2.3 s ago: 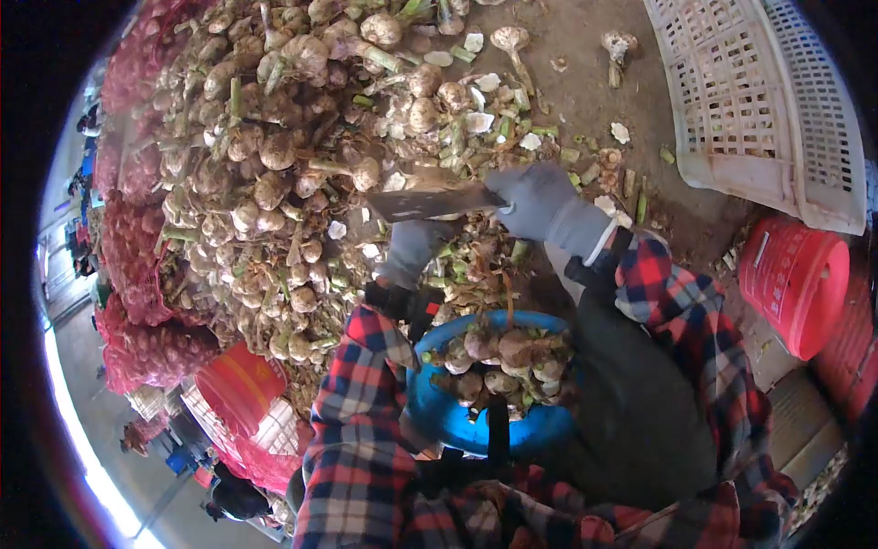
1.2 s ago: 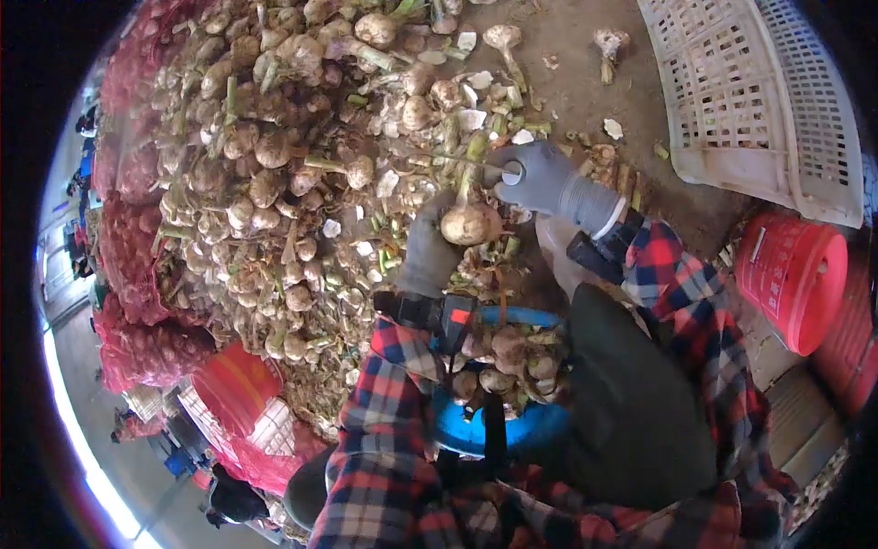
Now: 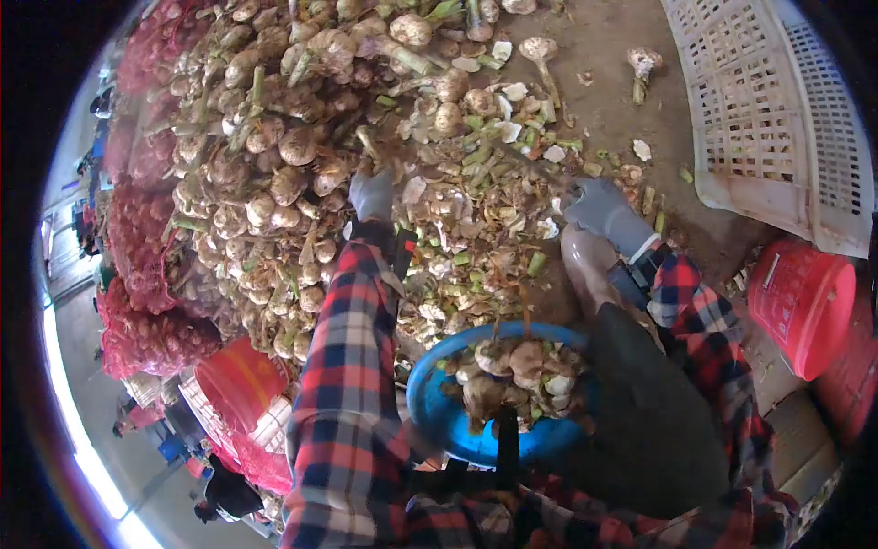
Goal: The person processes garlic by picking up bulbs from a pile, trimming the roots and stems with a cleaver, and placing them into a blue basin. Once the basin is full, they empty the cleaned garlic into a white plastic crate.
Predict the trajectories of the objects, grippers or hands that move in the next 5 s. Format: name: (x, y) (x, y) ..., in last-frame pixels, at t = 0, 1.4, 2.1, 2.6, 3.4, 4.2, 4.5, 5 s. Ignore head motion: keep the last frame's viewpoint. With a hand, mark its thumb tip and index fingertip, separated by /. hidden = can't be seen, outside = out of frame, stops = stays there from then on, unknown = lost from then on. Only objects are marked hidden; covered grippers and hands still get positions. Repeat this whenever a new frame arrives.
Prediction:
cleaver: (532, 167) (569, 153) (561, 156) (569, 170) (548, 162) (582, 159) (501, 165) (502, 214)
garlic bulb: (376, 167) (487, 259) hidden hidden hidden hidden hidden hidden
garlic bulb: (447, 119) (447, 119) (463, 192) (468, 204) (470, 211) hidden hidden hidden
garlic bulb: (479, 102) (479, 102) (479, 102) (479, 102) (479, 102) (479, 128) (511, 195) (480, 196)
left hand: (387, 162)/(372, 164) (505, 254)/(520, 240) (463, 187)/(468, 172) (486, 221)/(469, 182) (492, 218)/(492, 202) (479, 130)/(467, 117) (510, 187)/(520, 169) (503, 221)/(500, 199)
right hand: (568, 209)/(569, 196) (602, 198)/(605, 185) (596, 197)/(596, 182) (599, 201)/(598, 191) (584, 194)/(583, 181) (604, 194)/(616, 180) (557, 187)/(554, 174) (566, 221)/(560, 206)

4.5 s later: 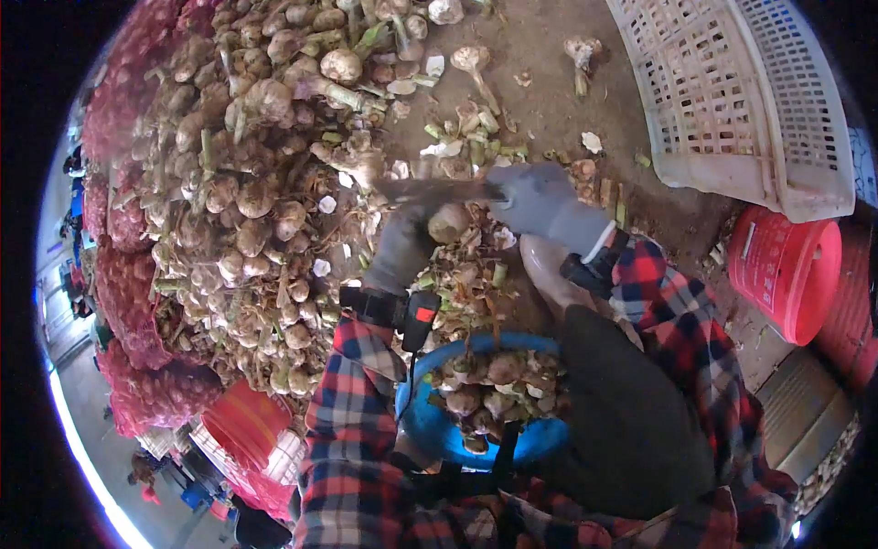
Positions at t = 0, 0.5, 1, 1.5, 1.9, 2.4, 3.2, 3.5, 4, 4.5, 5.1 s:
cleaver: (439, 191) (450, 237) (429, 257) (529, 158) (513, 174) (447, 199) (416, 265) (438, 248) (510, 177) (506, 176) (520, 177)
garlic bulb: (449, 222) (430, 220) (432, 223) (504, 361) hidden hidden hidden hidden hidden hidden hidden
garlic bulb: (365, 165) (365, 165) (365, 165) (365, 165) (364, 162) (412, 250) (414, 226) (423, 226) (543, 377) stops
garlic bulb: hidden hidden hidden hidden hidden hidden hidden hidden (201, 116) (349, 216) (416, 250)
left hand: (449, 213)/(457, 192) (457, 239)/(451, 218) (464, 252)/(456, 234) (495, 334)/(502, 312) (367, 158)/(345, 163) (392, 233)/(413, 228) (455, 257)/(444, 240) (463, 256)/(456, 242) (262, 145)/(237, 128) (311, 204)/(334, 191) (431, 242)/(428, 231)
right hand: (497, 204)/(495, 189) (514, 234)/(507, 219) (494, 249)/(482, 230) (568, 187)/(571, 175) (553, 204)/(559, 189) (508, 213)/(509, 198) (485, 257)/(477, 243) (502, 233)/(494, 218) (548, 202)/(553, 192) (537, 203)/(541, 187) (551, 205)/(557, 197)

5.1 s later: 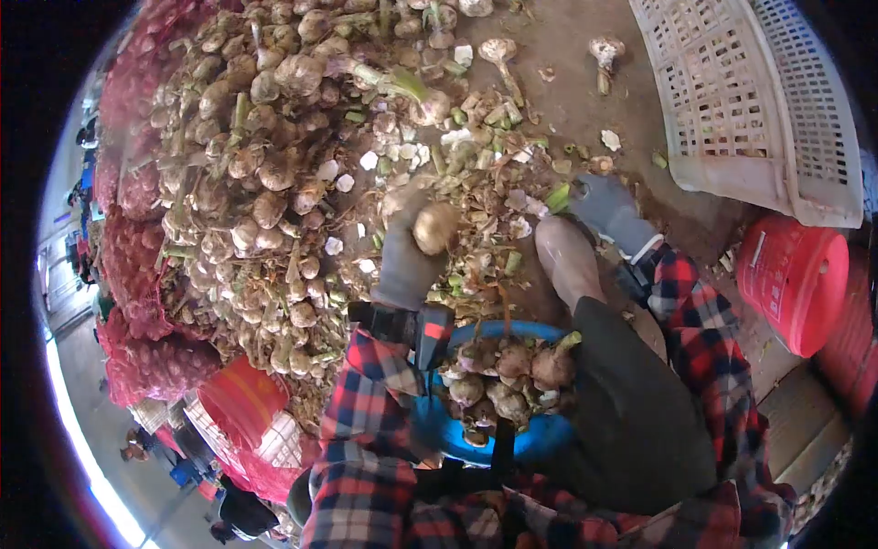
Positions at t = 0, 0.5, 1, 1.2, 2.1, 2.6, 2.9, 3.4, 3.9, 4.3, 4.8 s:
cleaver: (540, 167) (447, 247) (554, 163) (540, 166) (558, 143) (534, 102) (487, 111) (444, 215) (502, 174) (472, 217) (505, 175)
garlic bulb: (435, 226) (445, 213) (509, 343) hidden hidden hidden hidden hidden hidden hidden hidden
garlic bulb with green stalk: (431, 106) (431, 106) (431, 106) (431, 106) (431, 184) (527, 187) (493, 199) (447, 188) (466, 204) (471, 203) (449, 214)
left hand: (451, 220)/(448, 209) (474, 240)/(471, 226) (494, 292)/(508, 273) (434, 112)/(411, 107) (464, 192)/(449, 172) (463, 201)/(430, 146) (493, 219)/(478, 179) (464, 231)/(470, 212) (489, 230)/(491, 205) (486, 247)/(486, 225) (484, 233)/(463, 200)
right hand: (570, 196)/(575, 190) (510, 242)/(506, 223) (590, 192)/(593, 182) (575, 194)/(578, 182) (582, 193)/(591, 181) (529, 151)/(515, 161) (497, 173)/(512, 175) (514, 216)/(510, 201) (562, 207)/(568, 196) (534, 217)/(530, 202) (548, 207)/(552, 190)

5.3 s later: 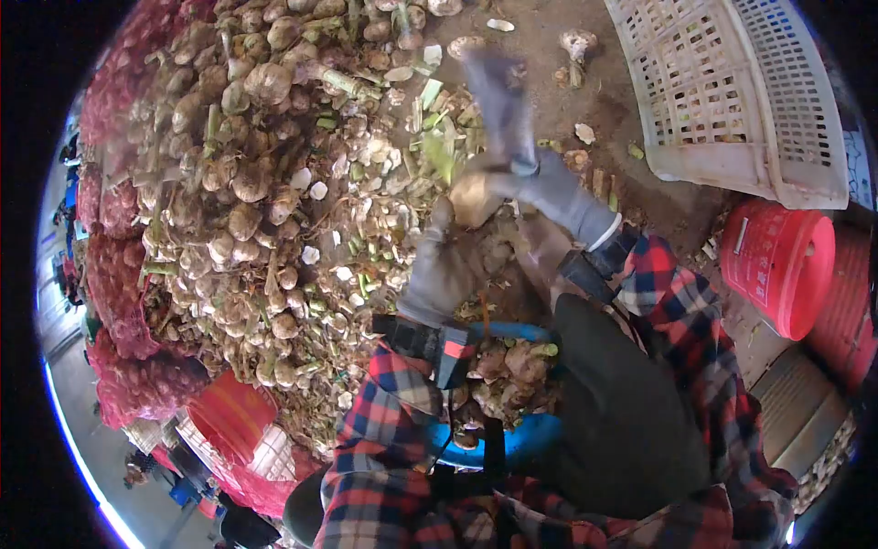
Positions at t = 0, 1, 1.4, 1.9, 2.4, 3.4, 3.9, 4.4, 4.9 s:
cleaver: (499, 107) (528, 151) (496, 113) (414, 189) (526, 147) (432, 163) (510, 147) (428, 164) (423, 218)
garlic bulb with thick stalk: (300, 63) (295, 58) (350, 97) (403, 172) (422, 224) (464, 243) (479, 373) (479, 373) hidden
garlic bulb: hidden hidden hidden (384, 131) (384, 131) (384, 131) (382, 128) (435, 180) (403, 195)
left hand: (442, 208)/(476, 191) (357, 105)/(363, 97) (375, 158)/(377, 156) (433, 210)/(429, 190) (456, 233)/(446, 194) (443, 220)/(469, 216) (409, 134)/(380, 133) (449, 176)/(436, 177) (429, 210)/(425, 200)
right hand: (495, 176)/(490, 164) (547, 190)/(557, 176) (517, 168)/(530, 164) (479, 199)/(476, 184) (553, 185)/(553, 176) (485, 205)/(480, 191) (546, 187)/(553, 181) (507, 181)/(499, 170) (489, 213)/(487, 200)

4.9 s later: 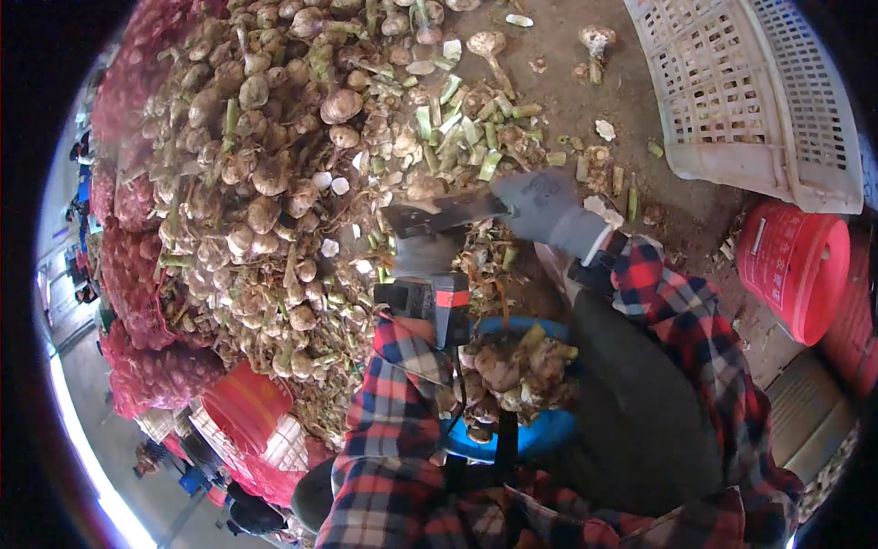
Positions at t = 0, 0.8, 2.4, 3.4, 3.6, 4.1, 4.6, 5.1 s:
cleaver: (444, 213) (527, 157) (474, 200) (500, 161) (477, 184) (519, 162) (504, 158) (446, 223)
garlic bulb: (425, 189) (468, 294) hidden hidden hidden hidden hidden hidden
large garlic bulb: (340, 106) (340, 106) (437, 210) (437, 220) (448, 231) (494, 365) stops
small garlic bulb: (344, 136) (344, 136) (344, 136) (344, 136) (344, 136) (399, 163) (463, 196) (450, 191)
left hand: (450, 204)/(446, 195) (472, 265)/(469, 243) (469, 224)/(448, 196) (472, 228)/(466, 206) (477, 241)/(480, 220) (405, 159)/(390, 153) (469, 189)/(471, 188) (474, 219)/(468, 202)
right hand: (511, 209)/(508, 196) (557, 182)/(565, 173) (536, 215)/(532, 194) (558, 182)/(555, 169) (532, 197)/(524, 184) (559, 192)/(561, 174) (547, 191)/(543, 174) (517, 221)/(507, 209)

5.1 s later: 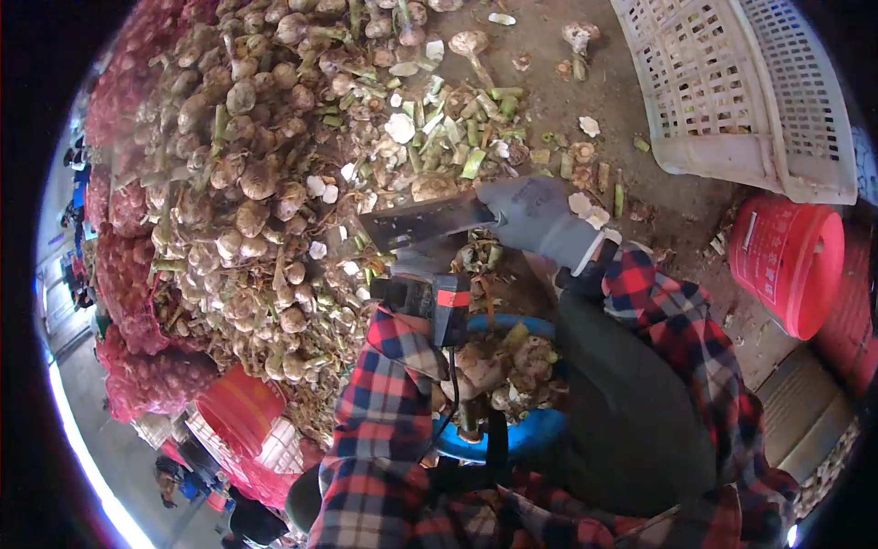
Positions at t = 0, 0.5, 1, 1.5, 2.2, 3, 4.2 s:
cleaver: (427, 222) (492, 167) (618, 73) (514, 121) (430, 212) (444, 153) (417, 209)
garlic bulb with long stem: (468, 44) (468, 44) (471, 41) (447, 116) (433, 186) (474, 226) hidden
garlic bulb with short stem: (579, 34) (579, 34) (579, 34) (579, 34) (579, 34) (579, 34) (413, 184)
left hand: (458, 218)/(453, 201) (467, 214)/(464, 206) (491, 66)/(458, 77) (439, 158)/(448, 152) (456, 228)/(455, 207) (489, 223)/(486, 192) (434, 210)/(433, 201)
right hand: (497, 219)/(488, 207) (538, 191)/(535, 180) (608, 115)/(616, 115) (554, 163)/(561, 160) (497, 216)/(493, 203) (496, 188)/(489, 172) (482, 213)/(478, 198)

